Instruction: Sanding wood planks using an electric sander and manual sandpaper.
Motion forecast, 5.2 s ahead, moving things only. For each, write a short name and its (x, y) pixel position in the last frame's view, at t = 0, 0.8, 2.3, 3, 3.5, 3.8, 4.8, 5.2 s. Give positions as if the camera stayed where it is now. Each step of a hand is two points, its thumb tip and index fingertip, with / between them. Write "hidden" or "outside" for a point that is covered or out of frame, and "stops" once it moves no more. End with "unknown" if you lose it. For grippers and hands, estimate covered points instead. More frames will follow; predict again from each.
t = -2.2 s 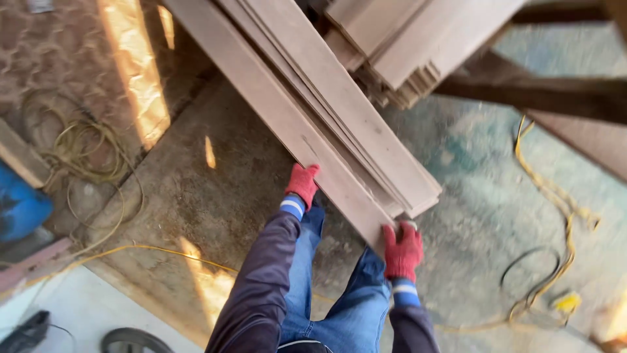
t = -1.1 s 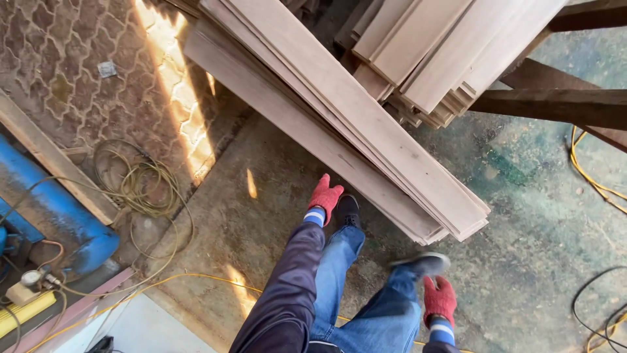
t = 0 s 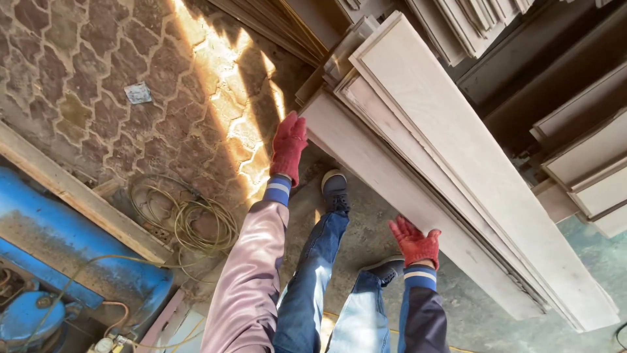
long brownish wooden plank: (413, 201) (414, 199) (460, 230) (483, 244) (472, 239) (447, 222) (534, 193) (534, 193)
left hand: (306, 127)/(293, 111) (323, 114)/(309, 108) (371, 156)/(356, 138) (404, 197)/(372, 170) (397, 206)/(395, 190) (379, 175)/(347, 178) (395, 209)/(373, 186) (506, 215)/(491, 205)
right hand: (440, 233)/(415, 220) (445, 228)/(425, 224) (545, 310)/(544, 304) (522, 313)/(507, 301) (516, 290)/(511, 289) (496, 283)/(502, 286) (401, 300)/(404, 294) (430, 311)/(429, 309)

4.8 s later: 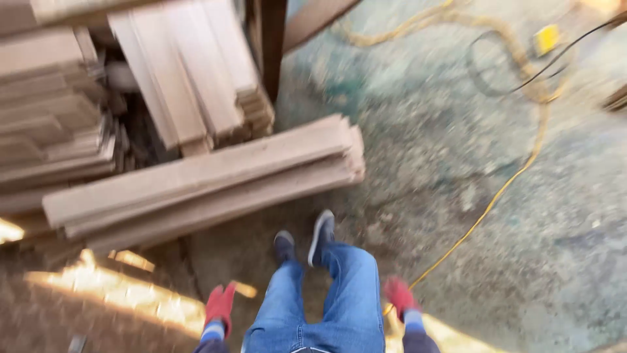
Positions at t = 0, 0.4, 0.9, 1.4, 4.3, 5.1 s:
left hand: (234, 283)/(219, 287) (288, 182)/(281, 188) (368, 135)/(378, 124) (386, 61)/(370, 65) outside outside
right hand: (382, 287)/(385, 277) (432, 252)/(435, 248) (457, 235)/(461, 227) (568, 163)/(559, 169) outside outside

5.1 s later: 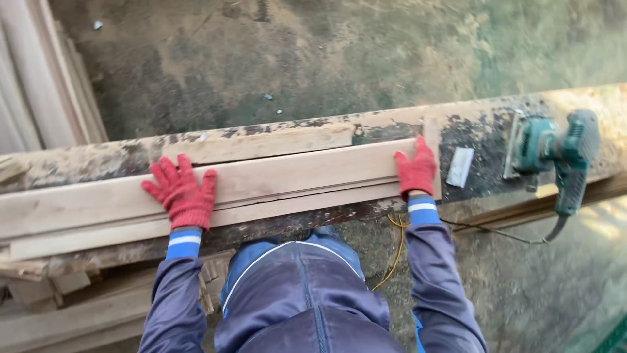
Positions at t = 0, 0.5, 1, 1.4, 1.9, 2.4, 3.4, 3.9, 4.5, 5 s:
pale grooved wooden plank: (211, 191) (229, 193) (209, 194) (146, 210) stops
teal electric sander: (554, 149) (554, 149) (554, 149) (546, 151) (434, 169) (320, 187) (59, 226) (52, 220) outside outside
left hand: (213, 171)/(180, 154) (222, 181)/(190, 162) (214, 189)/(175, 186) (221, 217)/(186, 217) (217, 236)/(202, 223) (240, 291)/(260, 256) (95, 222)/(128, 202) (92, 212)/(126, 190) (21, 229)/(66, 204) (13, 238)/(58, 214)
right hand: (399, 154)/(419, 137) (358, 160)/(379, 136) (538, 159)/(582, 152) (541, 172)/(537, 173) unknown

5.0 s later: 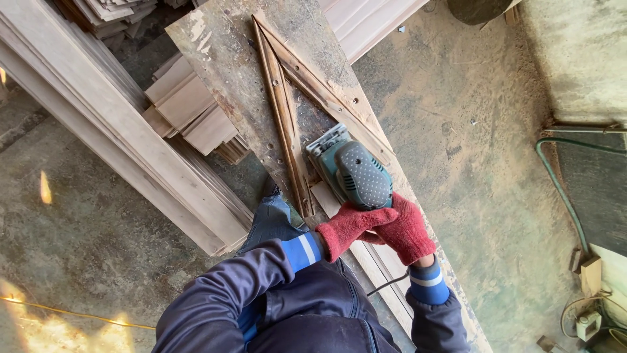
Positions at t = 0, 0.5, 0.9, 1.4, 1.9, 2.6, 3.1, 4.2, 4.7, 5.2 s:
teal electric sander: (353, 171) (377, 162) (377, 162) (362, 164) (384, 202) (438, 284) (417, 239) (312, 135) (334, 141) (371, 194)
left hand: (395, 215)/(388, 206) (414, 206)/(402, 203) (413, 209)/(404, 205) (401, 207)/(392, 208) (412, 249)/(399, 247) (454, 336)/(435, 331) (441, 293)/(418, 282) (345, 179)/(345, 176) (365, 184)/(357, 183) (396, 242)/(382, 237)
right hand: (374, 209)/(379, 207) (386, 201)/(390, 200) (385, 202)/(390, 200) (373, 204)/(378, 204) (383, 239)/(388, 241) (422, 324)/(422, 321) (407, 278)/(408, 276) (327, 177)/(333, 176) (343, 182)/(348, 182) (376, 232)/(372, 234)

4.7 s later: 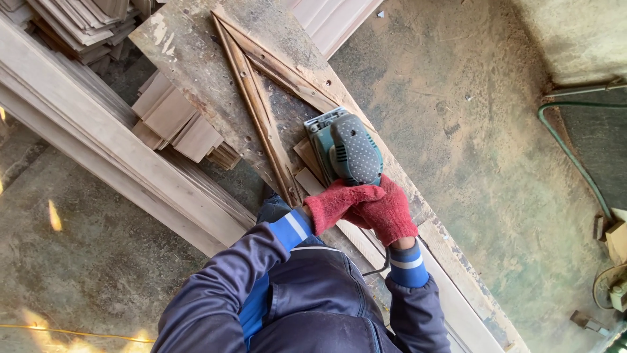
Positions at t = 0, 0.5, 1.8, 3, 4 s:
teal electric sander: (345, 149) (392, 197) (369, 202) (413, 227) (420, 233)
left hand: (381, 192)/(374, 188) (422, 247)/(409, 240) (405, 254)/(399, 251) (447, 284)/(435, 275) (451, 286)/(441, 291)
right hand: (359, 191)/(364, 188) (400, 237)/(398, 238) (377, 243)/(383, 241) (420, 270)/(421, 267) (419, 281)/(422, 274)

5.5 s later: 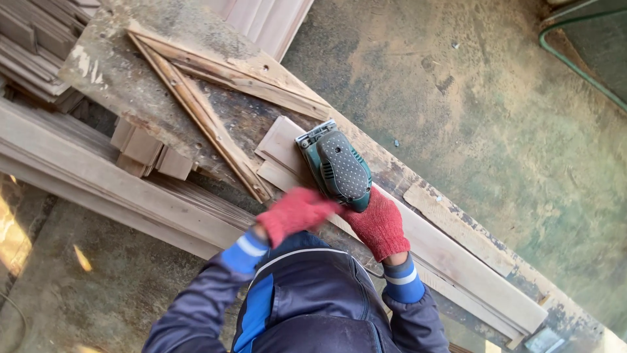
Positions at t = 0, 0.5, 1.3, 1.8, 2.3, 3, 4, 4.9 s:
pale grooved wooden plank: (404, 227) (404, 227) (415, 234) (412, 237) (417, 237) (401, 229) (379, 226) (389, 225)
teal electric sander: (336, 165) (404, 206) (425, 234) (350, 192) (355, 189) (485, 282) (457, 256) (458, 243)
left hand: (337, 200)/(321, 210) (292, 164)/(278, 139) (274, 165)/(285, 150) (268, 158)/(288, 132) (272, 156)/(283, 134) (259, 137)/(264, 127) (354, 166)/(346, 139) (339, 154)/(329, 130)
right hand: (341, 205)/(356, 201) (392, 238)/(412, 242) (430, 280)/(447, 270) (358, 232)/(377, 224) (357, 227)/(377, 221) (484, 328)/(495, 323) (468, 296)/(483, 289) (460, 284)/(475, 281)

